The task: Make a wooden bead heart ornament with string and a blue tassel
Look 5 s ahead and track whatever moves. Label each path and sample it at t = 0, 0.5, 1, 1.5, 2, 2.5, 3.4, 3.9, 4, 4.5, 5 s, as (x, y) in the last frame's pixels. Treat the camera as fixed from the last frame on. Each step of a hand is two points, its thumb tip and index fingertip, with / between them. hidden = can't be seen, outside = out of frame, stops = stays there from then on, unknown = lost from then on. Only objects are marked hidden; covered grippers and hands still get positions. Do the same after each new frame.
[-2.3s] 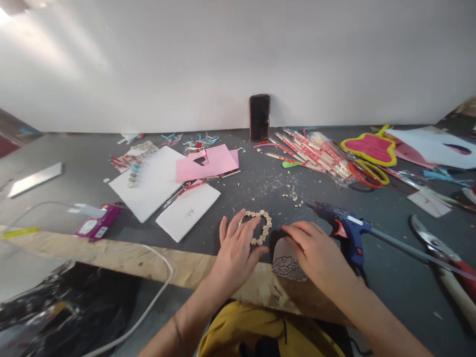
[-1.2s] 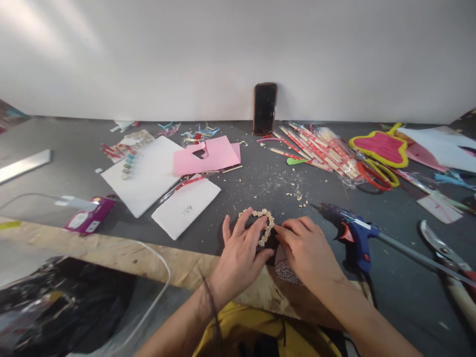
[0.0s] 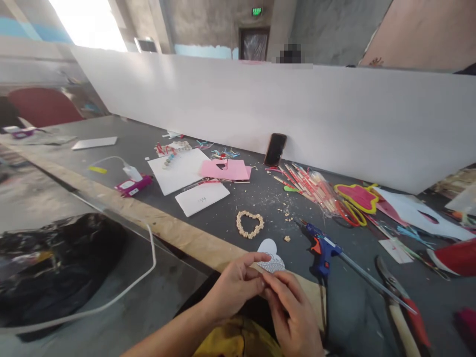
wooden bead heart: (250, 224) (250, 224) (250, 224) (250, 224) (250, 224) (250, 224) (250, 224) (250, 224) (250, 224) (255, 223) (258, 216)
left hand: (273, 280)/(271, 262) (267, 310)/(281, 276) (269, 292)/(269, 257) (217, 224)/(220, 211) (217, 225)/(221, 216) (238, 231)/(238, 221) (242, 211)/(246, 209) (246, 214)/(250, 214) (246, 215)/(249, 215) (251, 210)/(254, 212) (258, 206)/(265, 193)
right hand: (273, 293)/(262, 276) (270, 306)/(263, 314) (278, 281)/(271, 289) (273, 231)/(278, 242) (270, 230)/(262, 225) (275, 238)/(277, 230) (272, 254)/(269, 246) (277, 271)/(269, 264) (279, 273)/(273, 265) (280, 233)/(279, 216) (266, 212)/(264, 212)

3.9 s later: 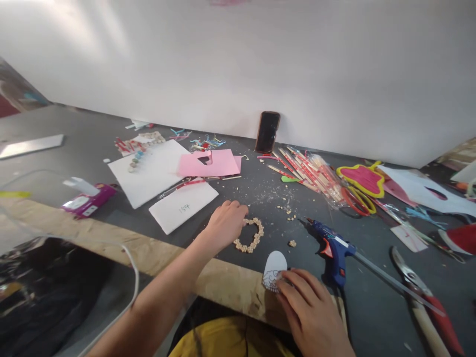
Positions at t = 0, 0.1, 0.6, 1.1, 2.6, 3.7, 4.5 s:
wooden bead heart: (248, 234) (248, 234) (253, 232) (256, 224) (257, 197) (261, 216) (260, 217)
left hand: (241, 220)/(245, 218) (241, 220)/(245, 219) (246, 216)/(250, 218) (255, 212)/(262, 194) (255, 206)/(254, 194) (259, 222)/(258, 210) (261, 232)/(254, 212)
right hand: (286, 292)/(275, 282) (289, 294)/(281, 283) (285, 245)/(282, 221) (266, 220)/(263, 218) (304, 199)/(301, 208) (276, 211)/(275, 209) (268, 224)/(267, 214)

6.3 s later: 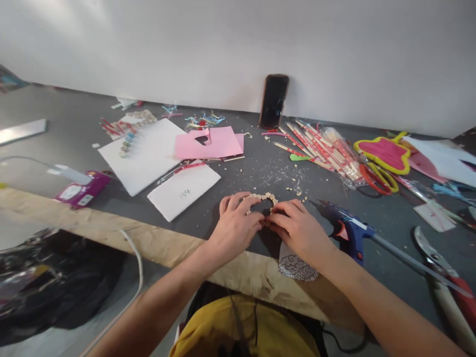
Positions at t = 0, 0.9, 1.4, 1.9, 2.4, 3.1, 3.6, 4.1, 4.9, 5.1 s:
wooden bead heart: (262, 208) (263, 207) (263, 208) (263, 215) (262, 214) (255, 228) (259, 230) (263, 232) (260, 230) (259, 229)
left hand: (259, 221)/(262, 223) (260, 220)/(263, 227) (259, 219)/(264, 221) (254, 223)/(259, 224) (254, 223)/(259, 224) (246, 244)/(249, 223) (261, 251)/(257, 205) (262, 253)/(266, 213) (256, 248)/(257, 202) (256, 248)/(257, 200)
right hand: (272, 223)/(266, 221) (270, 222)/(266, 223) (319, 221)/(306, 209) (317, 237)/(305, 227) (295, 220)/(291, 224) (374, 179)/(374, 179) (272, 205)/(261, 198) (267, 214)/(262, 220) (275, 223)/(264, 224) (267, 225)/(262, 227)

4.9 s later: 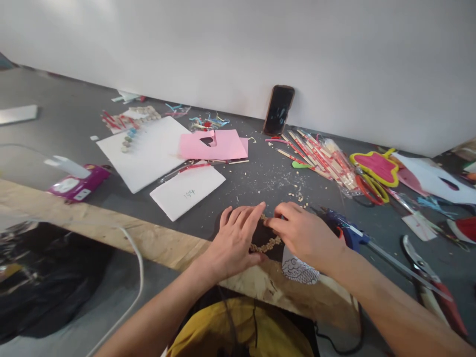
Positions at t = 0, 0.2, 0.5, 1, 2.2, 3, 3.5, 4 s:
left hand: (260, 252)/(265, 206) (260, 251)/(265, 204) (265, 253)/(263, 203) (267, 254)/(273, 213) (268, 252)/(268, 205) (271, 243)/(270, 197) (270, 241)/(267, 196) (265, 241)/(268, 202)
right hand: (281, 227)/(269, 228) (271, 228)/(266, 231) (276, 216)/(271, 220) (287, 207)/(277, 205) (341, 195)/(349, 215) (288, 222)/(281, 224) (296, 212)/(293, 217) (403, 211)/(399, 216)

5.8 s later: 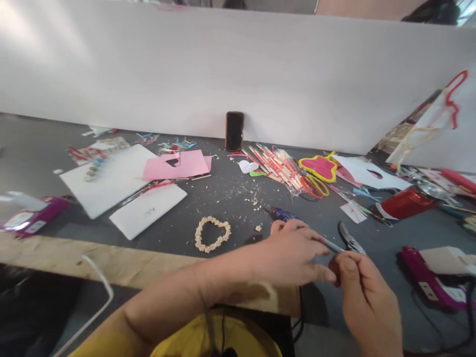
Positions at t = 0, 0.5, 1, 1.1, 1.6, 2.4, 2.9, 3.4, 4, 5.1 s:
wooden bead heart: (212, 234) (212, 234) (212, 234) (212, 234) (213, 232) (218, 228) (220, 226) (220, 227) (220, 230) (222, 231)
left hand: (333, 273)/(328, 259) (277, 297)/(290, 295) (215, 249)/(205, 203) (217, 253)/(208, 205) (215, 245)/(209, 205) (219, 243)/(209, 202) (222, 240)/(199, 197) (225, 243)/(200, 198) (224, 245)/(199, 199) (225, 246)/(209, 207)
right hand: (342, 256)/(334, 267) (306, 302)/(306, 328) unknown

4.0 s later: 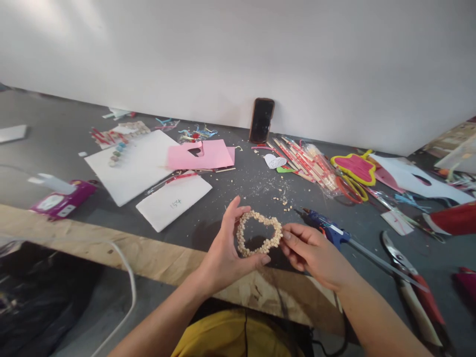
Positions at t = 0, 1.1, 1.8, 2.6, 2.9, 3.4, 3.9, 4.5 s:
wooden bead heart: (258, 234) (260, 235) (268, 243) (275, 246) (270, 241) (263, 236) (263, 228) (267, 230)
left hand: (265, 253)/(236, 199) (263, 253)/(252, 210) (268, 235)/(268, 234) (276, 243)/(273, 242) (268, 234)/(267, 236) (254, 219)/(254, 225) (252, 212)/(255, 217) (264, 228)/(261, 222)
right hand: (282, 229)/(276, 237) (272, 221)/(265, 215) (278, 236)/(270, 234) (287, 223)/(289, 235) (324, 195)/(321, 204) (308, 218)/(300, 217) (272, 247)/(267, 242) (279, 233)/(274, 238)

